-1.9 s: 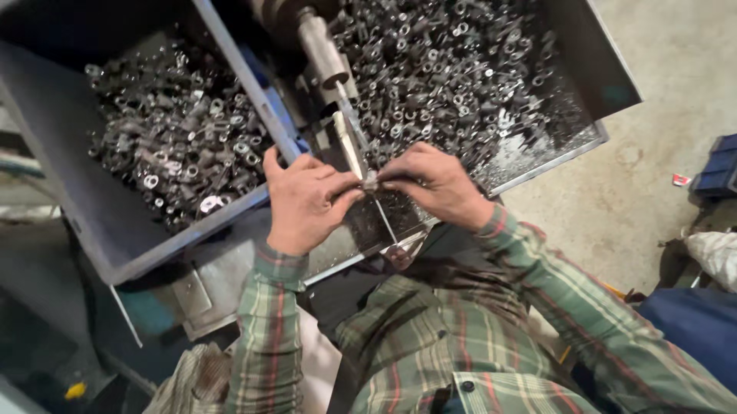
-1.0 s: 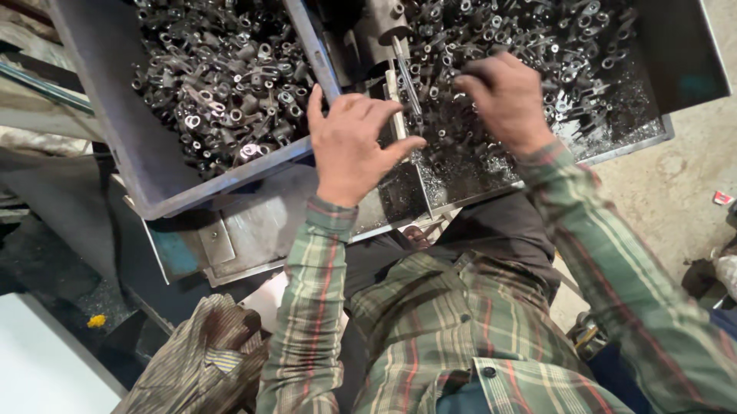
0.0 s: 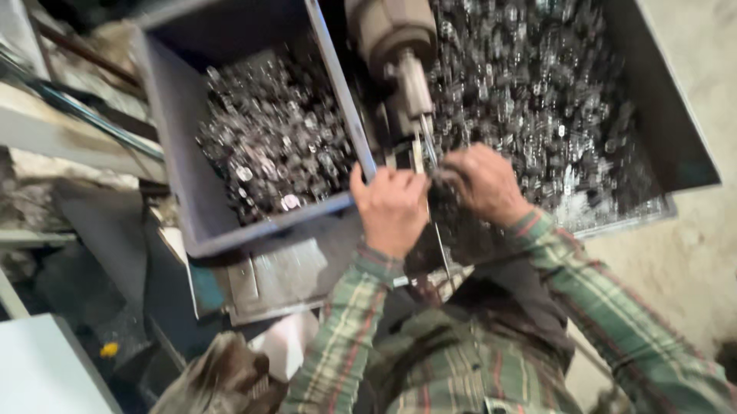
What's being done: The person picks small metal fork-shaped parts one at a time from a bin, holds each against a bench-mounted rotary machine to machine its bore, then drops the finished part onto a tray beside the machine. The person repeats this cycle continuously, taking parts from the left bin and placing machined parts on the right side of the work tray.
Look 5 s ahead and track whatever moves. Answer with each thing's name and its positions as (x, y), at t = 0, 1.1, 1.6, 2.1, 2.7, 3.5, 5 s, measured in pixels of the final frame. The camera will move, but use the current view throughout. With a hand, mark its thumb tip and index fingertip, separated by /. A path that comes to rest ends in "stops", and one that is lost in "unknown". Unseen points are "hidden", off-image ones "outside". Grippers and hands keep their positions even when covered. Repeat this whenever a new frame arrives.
small metal fork part: (436, 178) (439, 187) (438, 198) hidden hidden hidden hidden
small metal fork part: hidden hidden hidden hidden (480, 213) (440, 177) hidden
left hand: (426, 181)/(421, 181) (438, 196)/(429, 189) (427, 206)/(428, 202) (434, 198)/(422, 185) (462, 221)/(439, 192) (430, 182)/(430, 177) (443, 208)/(435, 194)
right hand: (442, 172)/(447, 159) (444, 173)/(447, 159) (480, 193)/(475, 177) (502, 192)/(500, 175) (497, 189)/(487, 196) (453, 169)/(454, 163) (527, 182)/(534, 169)

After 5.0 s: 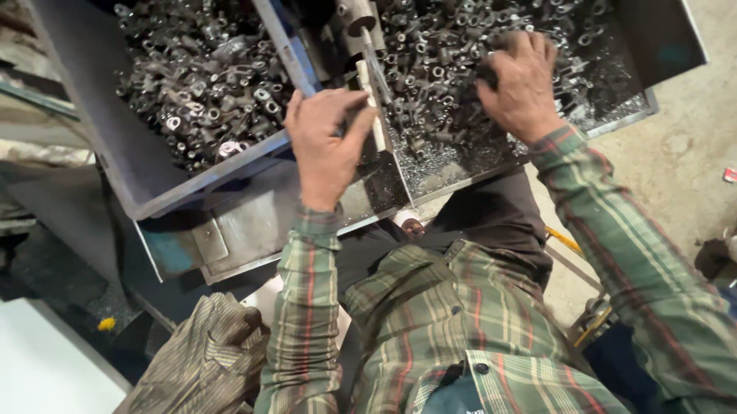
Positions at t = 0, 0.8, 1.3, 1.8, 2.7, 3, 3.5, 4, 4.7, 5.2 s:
small metal fork part: hidden (383, 83) (375, 57) (378, 82) hidden hidden hidden hidden hidden hidden
small metal fork part: hidden hidden hidden hidden (436, 101) (381, 95) (375, 71) (381, 78) (375, 76) (378, 82)
left hand: (375, 113)/(365, 99) (372, 95)/(371, 85) (360, 75)/(361, 64) (369, 90)/(369, 82) (250, 104)/(235, 137) (365, 108)/(357, 91) (364, 81)/(361, 78) (372, 87)/(370, 81) stops
right hand: (477, 81)/(484, 64) (401, 81)/(400, 68) (393, 55)/(391, 44) (393, 76)/(396, 68) (446, 103)/(439, 87) (404, 93)/(393, 76) (399, 68)/(386, 50) (399, 75)/(395, 56) (384, 64)/(388, 65) (385, 62)/(389, 61)

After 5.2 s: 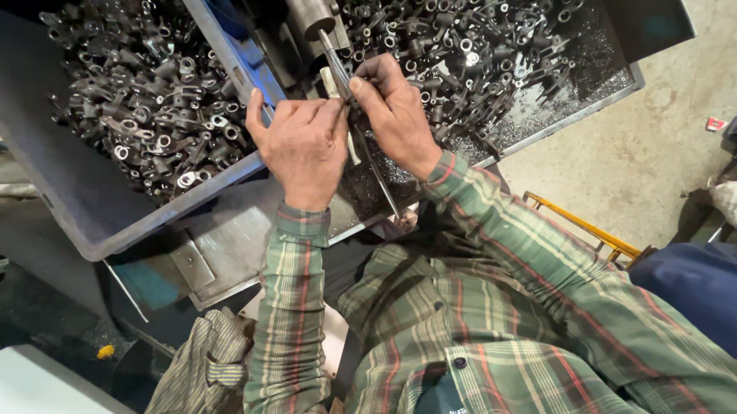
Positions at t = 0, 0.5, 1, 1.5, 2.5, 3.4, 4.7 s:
small metal fork part: (351, 103) (142, 81) hidden hidden hidden hidden hidden
small metal fork part: hidden hidden hidden (490, 139) (368, 123) (352, 99) hidden
left hand: (344, 108)/(340, 105) (210, 117)/(212, 98) (324, 118)/(310, 100) (378, 154)/(342, 120) (366, 141)/(347, 126) (346, 117)/(329, 95) (285, 97)/(282, 90)
right hand: (356, 81)/(360, 77) (483, 125)/(470, 105) (488, 148)/(505, 126) (497, 135)/(502, 135) (391, 114)/(380, 104) (374, 92)/(364, 76) (442, 84)/(455, 76)

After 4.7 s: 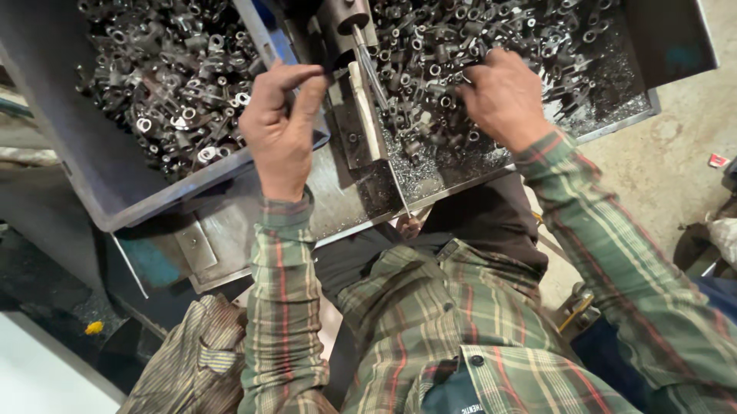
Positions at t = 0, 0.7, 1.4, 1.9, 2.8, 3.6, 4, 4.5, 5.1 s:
small metal fork part: hidden (394, 122) (384, 107) (380, 93) hidden hidden hidden hidden hidden
small metal fork part: hidden hidden hidden hidden hidden hidden (423, 112) (389, 120) (383, 107)
left hand: (316, 85)/(312, 79) (399, 144)/(360, 102) (377, 120)/(360, 91) (371, 105)/(363, 90) (345, 105)/(328, 87) (391, 143)/(369, 118) (397, 153)/(367, 119) (384, 136)/(362, 113) (381, 118)/(360, 96)
right hand: (462, 91)/(475, 84) (412, 109)/(407, 98) (396, 91)/(398, 86) (398, 64)/(384, 92) (451, 113)/(455, 92) (455, 112)/(448, 85) (443, 99)/(434, 92) (412, 110)/(402, 100) (396, 79)/(391, 103)

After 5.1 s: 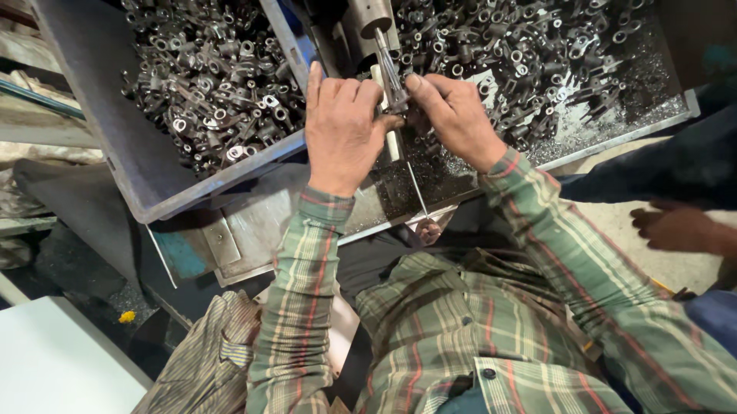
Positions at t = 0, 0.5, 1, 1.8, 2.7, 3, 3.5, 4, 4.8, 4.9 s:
small metal fork part: hidden hidden hidden hidden (403, 117) (400, 102) (399, 90) (404, 123) hidden hidden
small metal fork part: hidden hidden hidden hidden hidden hidden hidden hidden (448, 109) (426, 132)
left hand: (398, 118)/(377, 96) (392, 116)/(383, 102) (375, 127)/(369, 115) (394, 121)/(376, 98) (401, 134)/(385, 118) (397, 120)/(381, 99) (390, 106)/(382, 92) (397, 132)/(389, 125) (403, 127)/(374, 94) (411, 146)/(380, 103)
right hand: (413, 79)/(409, 103) (413, 75)/(403, 81) (443, 127)/(442, 132) (469, 113)/(492, 87) (428, 107)/(421, 98) (420, 93)/(415, 78) (415, 63)/(406, 95) (422, 98)/(413, 126) (464, 101)/(459, 94) (447, 120)/(438, 109)

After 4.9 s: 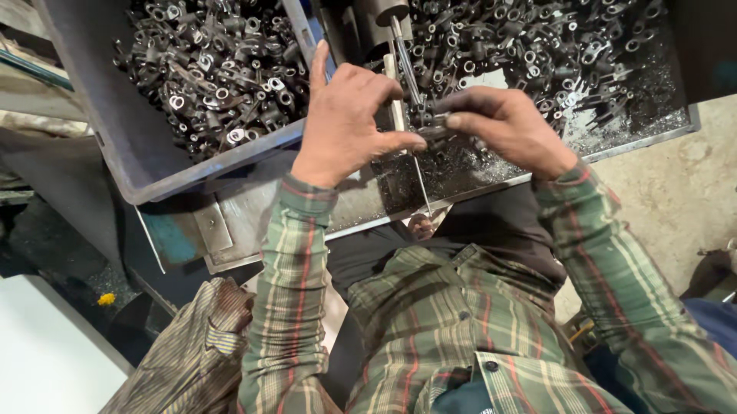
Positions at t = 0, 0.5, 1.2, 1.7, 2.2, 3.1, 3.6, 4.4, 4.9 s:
small metal fork part: (434, 130) (415, 111) (406, 115) (389, 104) (390, 114) (412, 104) (408, 91) (407, 106) hidden
left hand: (422, 143)/(393, 97) (412, 132)/(389, 102) (390, 121)/(385, 99) (377, 130)/(383, 83) (385, 130)/(381, 98) (399, 111)/(389, 97) (385, 96)/(390, 90) (400, 112)/(396, 101) (351, 62)/(342, 55)
right hand: (457, 119)/(448, 108) (426, 95)/(431, 85) (418, 129)/(424, 106) (387, 125)/(395, 92) (399, 107)/(404, 95) (422, 105)/(430, 90) (419, 88)/(420, 78) (420, 98)/(419, 90) (491, 166)/(505, 155)

